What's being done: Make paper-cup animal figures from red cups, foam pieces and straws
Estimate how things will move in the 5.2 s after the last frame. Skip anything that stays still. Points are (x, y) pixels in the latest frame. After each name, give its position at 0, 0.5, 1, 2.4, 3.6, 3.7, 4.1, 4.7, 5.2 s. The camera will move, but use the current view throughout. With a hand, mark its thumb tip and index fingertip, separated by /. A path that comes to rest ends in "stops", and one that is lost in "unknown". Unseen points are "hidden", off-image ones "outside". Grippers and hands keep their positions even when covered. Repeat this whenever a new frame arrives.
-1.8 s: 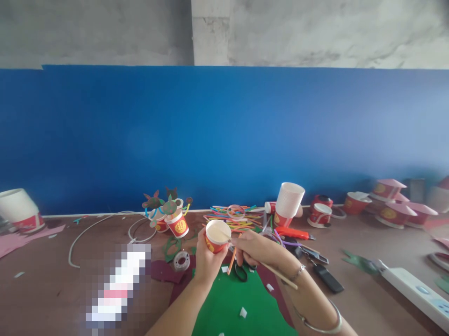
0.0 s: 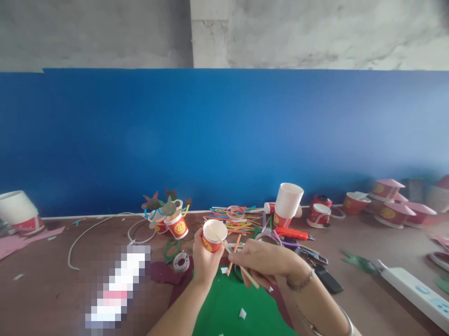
red paper cup with gold emblem: (214, 236) (221, 241) (233, 252) (215, 239) (218, 240) (218, 240) (218, 240) (220, 240) (224, 242)
long wooden stick: (242, 267) (234, 255) (230, 263) (295, 208) (263, 254) (263, 254) (263, 255) (261, 259) (264, 255)
left hand: (220, 242)/(206, 228) (224, 247)/(213, 231) (241, 264)/(229, 234) (212, 234)/(221, 234) (205, 229)/(219, 233) (205, 229)/(219, 233) (205, 229)/(219, 234) (210, 230)/(222, 233) (217, 234)/(226, 238)
right hand: (231, 256)/(253, 286) (229, 250)/(242, 267) (230, 225)/(233, 234) (305, 196)/(302, 204) (234, 236)/(232, 244) (234, 237)/(232, 244) (234, 236)/(231, 244) (232, 234)/(228, 242) (235, 235)/(233, 244)

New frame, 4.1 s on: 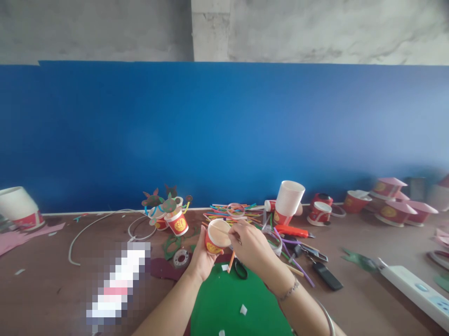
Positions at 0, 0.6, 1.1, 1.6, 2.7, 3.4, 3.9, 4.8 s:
red paper cup with gold emblem: (218, 237) (220, 237) (224, 239) (220, 237) (222, 240) (222, 235) (239, 255) (222, 243)
long wooden stick: (263, 253) (261, 256) (264, 253) (263, 254) (234, 245) (230, 238) (234, 244) (237, 219)
left hand: (205, 226)/(220, 231) (210, 227)/(222, 230) (217, 231)/(226, 235) (232, 250)/(220, 231) (230, 248)/(221, 238) (229, 245)/(221, 231) (245, 270)/(240, 241) (238, 250)/(233, 238)
right hand: (234, 234)/(231, 241) (232, 232)/(228, 240) (235, 233)/(233, 241) (232, 236)/(230, 245) (234, 240)/(230, 238) (242, 244)/(247, 257) unknown

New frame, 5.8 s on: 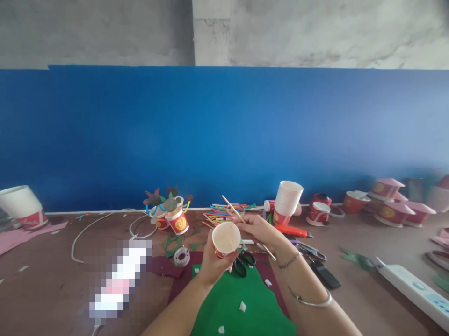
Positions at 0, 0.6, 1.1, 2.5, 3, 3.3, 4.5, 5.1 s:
red paper cup with gold emblem: (226, 240) (218, 234) (218, 235) (218, 237) (218, 239) (216, 239) (221, 245) (223, 244)
long wooden stick: (248, 227) (244, 225) (241, 226) (245, 228) (244, 229) (248, 225) (244, 236) (245, 235)
left hand: (237, 252)/(225, 228) (216, 233)/(231, 243) (214, 231)/(229, 243) (212, 232)/(228, 246) (212, 233)/(230, 248) (208, 231)/(229, 247) (211, 235)/(230, 261) (215, 235)/(233, 259)
right hand: (235, 224)/(235, 225) (231, 227)/(227, 225) (230, 226)/(231, 230) (231, 228)/(232, 235) (233, 232)/(234, 238) (235, 227)/(231, 220) (237, 248)/(232, 252) (235, 244)/(236, 249)

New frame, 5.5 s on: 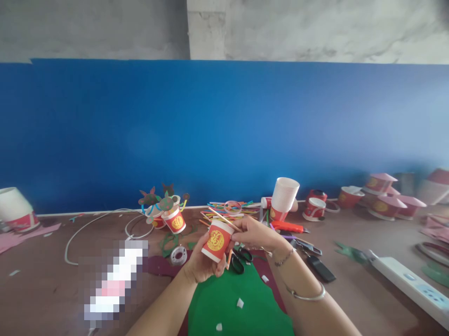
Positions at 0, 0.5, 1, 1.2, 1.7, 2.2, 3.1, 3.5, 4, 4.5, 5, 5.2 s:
red paper cup with gold emblem: (217, 240) (212, 234) (210, 232) (210, 232) (210, 231) (210, 232) (213, 236) (216, 238) stops
long wooden stick: (240, 231) (241, 226) (236, 222) (235, 223) (232, 225) (225, 225) (237, 227) (235, 227) (241, 229) stops
left hand: (209, 231)/(228, 254) (204, 228)/(221, 239) (203, 227)/(218, 234) (204, 226)/(219, 234) (204, 227)/(218, 231) (204, 227)/(221, 233) (204, 229)/(225, 245) (208, 230)/(227, 251) (207, 229)/(227, 250) (206, 231)/(228, 255) stops
right hand: (233, 239)/(230, 244) (229, 232)/(224, 223) (225, 226)/(222, 227) (225, 226)/(222, 228) (224, 225)/(224, 230) (225, 226)/(220, 229) (228, 231)/(229, 234) (234, 236)/(239, 236) (236, 238)/(229, 241) (233, 239)/(231, 249) (232, 240)/(224, 244) (230, 246)/(225, 247)

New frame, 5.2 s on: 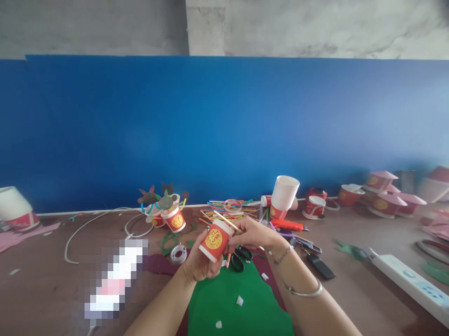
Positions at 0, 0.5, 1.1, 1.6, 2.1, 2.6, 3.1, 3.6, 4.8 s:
red paper cup with gold emblem: (216, 240) (215, 239) (218, 240) (216, 239) (217, 230) stops
long wooden stick: (240, 231) (240, 231) (238, 230) (239, 231) (243, 214) (232, 227) stops
left hand: (207, 230)/(225, 255) (206, 229)/(224, 253) (211, 233)/(227, 246) (208, 231)/(226, 248) (227, 236)/(220, 225) (225, 240)/(214, 222) stops
right hand: (230, 245)/(224, 246) (228, 244)/(222, 244) (226, 234)/(232, 240) (228, 240)/(225, 242) (233, 217)/(230, 217) (223, 236)/(226, 235) (228, 234)/(235, 232) (227, 236)/(232, 236) (230, 238)/(236, 234)

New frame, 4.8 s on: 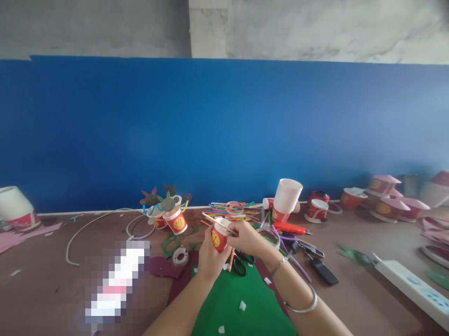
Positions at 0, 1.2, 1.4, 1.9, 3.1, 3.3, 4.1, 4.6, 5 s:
red paper cup with gold emblem: (221, 235) (219, 235) (220, 235) (221, 237) (220, 236) (220, 236) (217, 232) (206, 227) (205, 228)
long wooden stick: (234, 232) (229, 235) (231, 235) (235, 232) (231, 235) (230, 236) (237, 222) (244, 224) (247, 276)
left hand: (226, 245)/(217, 225) (228, 245)/(216, 226) (228, 244)/(216, 226) (228, 245)/(217, 227) (228, 246)/(218, 228) (228, 246)/(219, 228) (227, 237)/(220, 227) (200, 223)/(213, 227) (201, 224)/(210, 224)
right hand: (233, 241)/(239, 238) (229, 238)/(232, 238) (230, 238)/(232, 238) (230, 239)/(241, 237) (231, 241)/(235, 241) (231, 241)/(235, 242) (227, 222)/(224, 222) (236, 211)/(234, 220) (225, 255)/(234, 269)

